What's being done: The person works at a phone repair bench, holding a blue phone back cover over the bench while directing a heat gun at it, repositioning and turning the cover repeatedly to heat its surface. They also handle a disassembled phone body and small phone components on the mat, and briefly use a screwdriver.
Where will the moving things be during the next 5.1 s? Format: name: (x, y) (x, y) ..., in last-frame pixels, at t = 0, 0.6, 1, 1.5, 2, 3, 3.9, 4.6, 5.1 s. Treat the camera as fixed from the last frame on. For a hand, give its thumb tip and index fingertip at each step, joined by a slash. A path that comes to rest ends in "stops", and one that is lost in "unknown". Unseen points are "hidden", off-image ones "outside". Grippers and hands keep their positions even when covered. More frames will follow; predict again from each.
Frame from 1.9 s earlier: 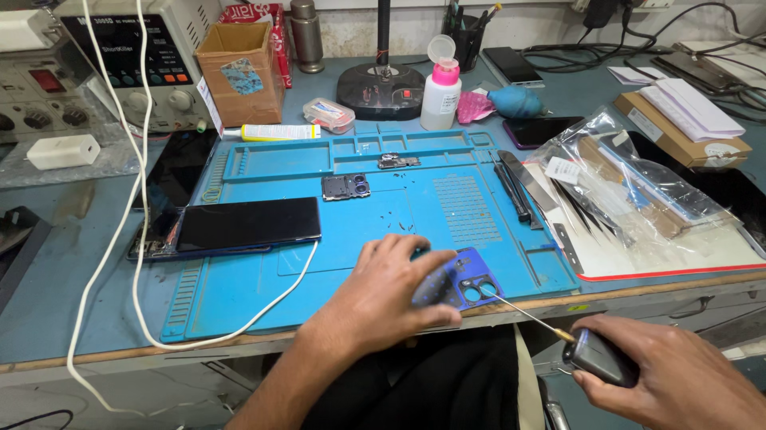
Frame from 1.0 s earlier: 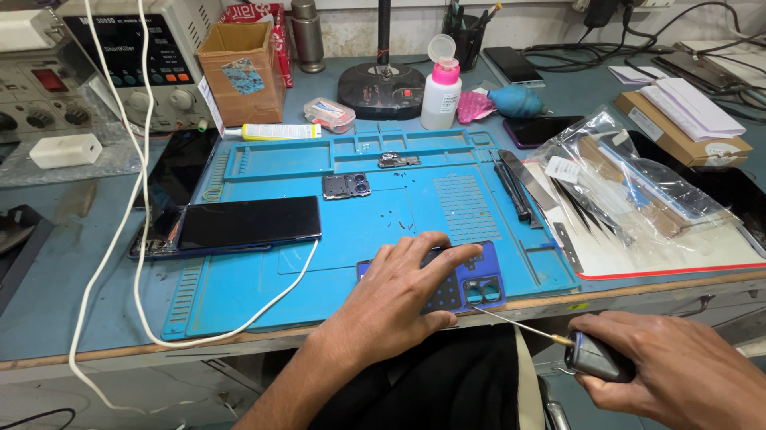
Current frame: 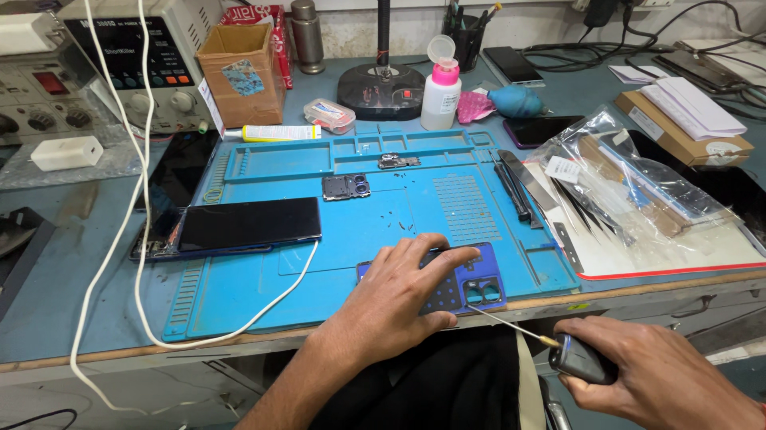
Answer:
blue phone back cover: (438, 284) (438, 285) (438, 285) (438, 285) (440, 287) (432, 286) (421, 321) (422, 313) (448, 255)
dark handheld rotary tool with thin metal rod: (583, 360) (586, 359) (586, 359) (585, 362) (586, 361) (593, 349) (605, 352) (616, 347) (620, 366)
left hand: (450, 331)/(475, 254) (452, 331)/(475, 254) (452, 331)/(476, 255) (451, 331)/(476, 254) (458, 335)/(472, 275) (394, 231)/(409, 190) (419, 373)/(462, 343) (433, 344)/(464, 324) (462, 285)/(470, 281)
right hand: (569, 381)/(565, 327) (577, 383)/(567, 325) (575, 383)/(567, 325) (576, 385)/(563, 325) (576, 386)/(564, 324) (569, 369)/(573, 319) (589, 373)/(579, 322) (598, 370)/(583, 317) (603, 384)/(593, 334)

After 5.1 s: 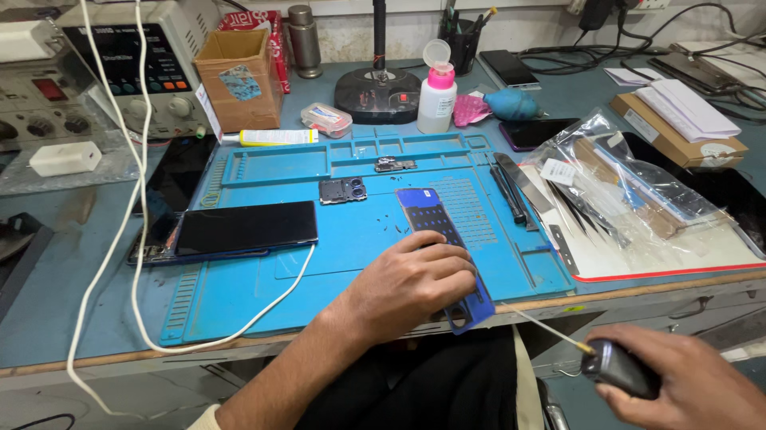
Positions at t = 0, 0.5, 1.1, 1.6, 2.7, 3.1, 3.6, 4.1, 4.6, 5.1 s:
blue phone back cover: (445, 258) (441, 259) (436, 263) (435, 263) (415, 295) (416, 297) (410, 295) (421, 290) (417, 310) (417, 308)
dark handheld rotary tool with thin metal rod: (619, 368) (597, 376) (590, 382) (586, 385) (601, 363) (594, 375) (603, 376) (601, 375) (566, 379) (569, 366)
left hand: (459, 288)/(466, 284) (434, 287)/(447, 282) (433, 285)/(446, 286) (443, 290)/(450, 290) (451, 352)/(451, 310) (454, 353)/(456, 294) (459, 345)/(473, 265) (436, 260)/(435, 184) (433, 268)/(436, 216) (433, 267)/(438, 219)
right hand: (602, 387)/(591, 336) (582, 398)/(573, 351) (579, 405)/(565, 352) (572, 409)/(561, 358) (574, 380)/(584, 342) (580, 395)/(573, 352) (581, 396)/(578, 344) (580, 394)/(578, 345) (548, 397)/(550, 349) (549, 386)/(555, 333)

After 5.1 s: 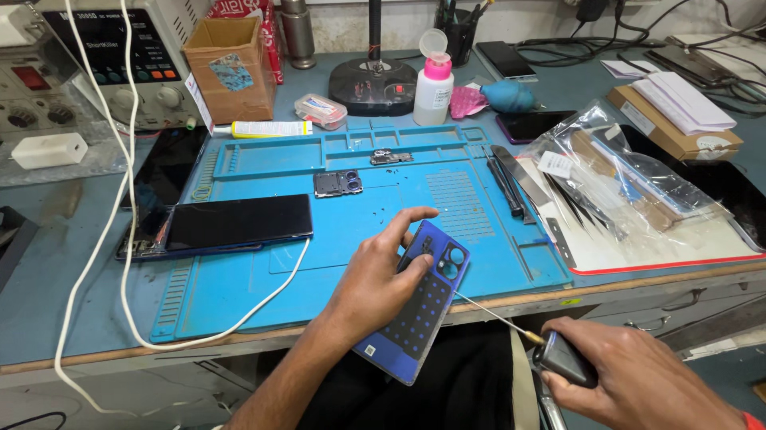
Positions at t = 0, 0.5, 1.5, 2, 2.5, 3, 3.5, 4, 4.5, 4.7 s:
blue phone back cover: (413, 302) (413, 303) (413, 303) (413, 299) (412, 299) (411, 298) (417, 284) (423, 276) stops
dark handheld rotary tool with thin metal rod: (564, 358) (566, 359) (562, 361) (557, 361) (547, 366) (541, 363) (552, 348) (553, 346) (550, 353) (550, 352)
left hand: (429, 260)/(435, 212) (429, 261)/(432, 214) (428, 257)/(432, 215) (425, 252)/(427, 214) (423, 250)/(426, 214) (423, 248)/(424, 214) (429, 238)/(432, 199) (443, 241)/(450, 194) (452, 242)/(458, 194) (451, 242)/(458, 195)
right hand: (544, 378)/(550, 326) (553, 380)/(558, 332) (547, 384)/(545, 328) (547, 382)/(546, 328) (539, 387)/(529, 341) (534, 385)/(526, 339) (543, 372)/(544, 322) (542, 369)/(536, 320) (538, 373)/(532, 329) (539, 374)/(531, 330)

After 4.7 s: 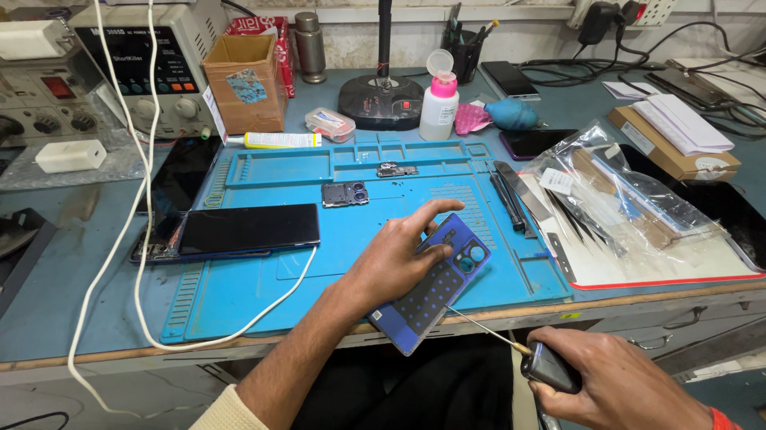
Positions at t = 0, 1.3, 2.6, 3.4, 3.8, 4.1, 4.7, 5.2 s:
blue phone back cover: (430, 284) (450, 286) (447, 295) (451, 296) (452, 295) stops
dark handheld rotary tool with thin metal rod: (551, 367) (564, 351) (586, 362) (601, 363) (592, 359) (589, 359) (582, 357) (569, 362)
left hand: (454, 254)/(462, 208) (457, 302)/(454, 298) (420, 351)/(446, 269) (407, 348)/(414, 261) (410, 343)/(406, 264) stops
right hand: (540, 389)/(532, 345) (547, 376)/(543, 327) (567, 380)/(567, 342) (597, 385)/(572, 329) (581, 382)/(562, 330) (581, 383)/(561, 327) (578, 381)/(555, 324) (565, 387)/(546, 330)

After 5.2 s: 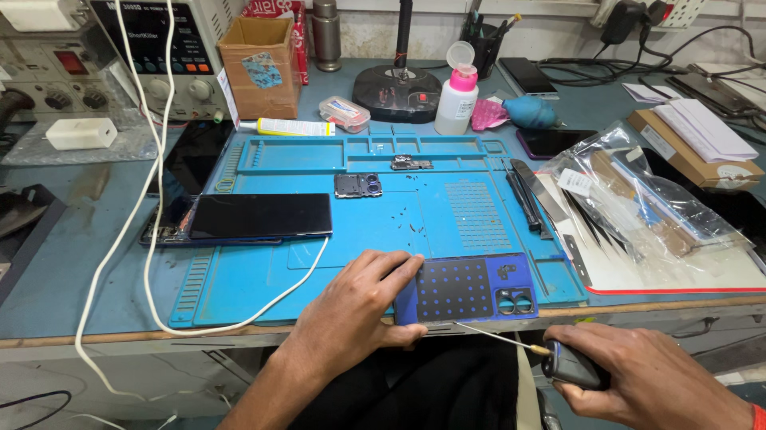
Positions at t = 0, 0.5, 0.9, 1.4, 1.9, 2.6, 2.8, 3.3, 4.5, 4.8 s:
dark handheld rotary tool with thin metal rod: (574, 365) (566, 364) (555, 362) (576, 360) (566, 362) (545, 364) (543, 365) (539, 367) (523, 358) (524, 357)
left hand: (422, 340)/(416, 258) (423, 336)/(416, 257) (424, 336)/(413, 255) (409, 347)/(419, 265) (412, 346)/(419, 265) (413, 348)/(417, 266) (413, 347)/(417, 266) (413, 348)/(417, 265) (421, 340)/(436, 321) (404, 311)/(404, 309)
right hand: (569, 390)/(552, 332) (554, 389)/(546, 331) (543, 387)/(534, 330) (564, 382)/(548, 325) (556, 387)/(543, 328) (533, 389)/(520, 330) (534, 391)/(520, 332) (530, 393)/(517, 335) (512, 383)/(499, 322) (515, 380)/(500, 319)

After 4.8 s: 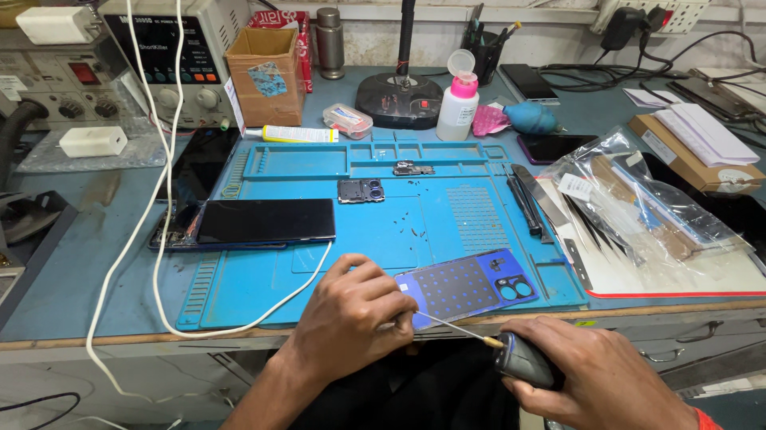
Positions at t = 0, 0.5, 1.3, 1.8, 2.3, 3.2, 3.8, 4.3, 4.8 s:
dark handheld rotary tool with thin metal rod: (527, 361) (541, 343) (573, 339) (590, 379) (616, 382) (628, 366) (611, 363) (612, 363) (620, 362)
left hand: (406, 315)/(406, 312) (433, 282)/(425, 276) (421, 243)/(410, 238) (460, 316)/(474, 264) (461, 298)/(490, 241) (464, 293)/(490, 245) stops
right hand: (518, 384)/(502, 324) (527, 365)/(524, 309) (548, 353)/(563, 307) (569, 399)/(567, 346) (599, 403)/(594, 350) (615, 388)/(604, 330) (601, 388)/(590, 327) stops

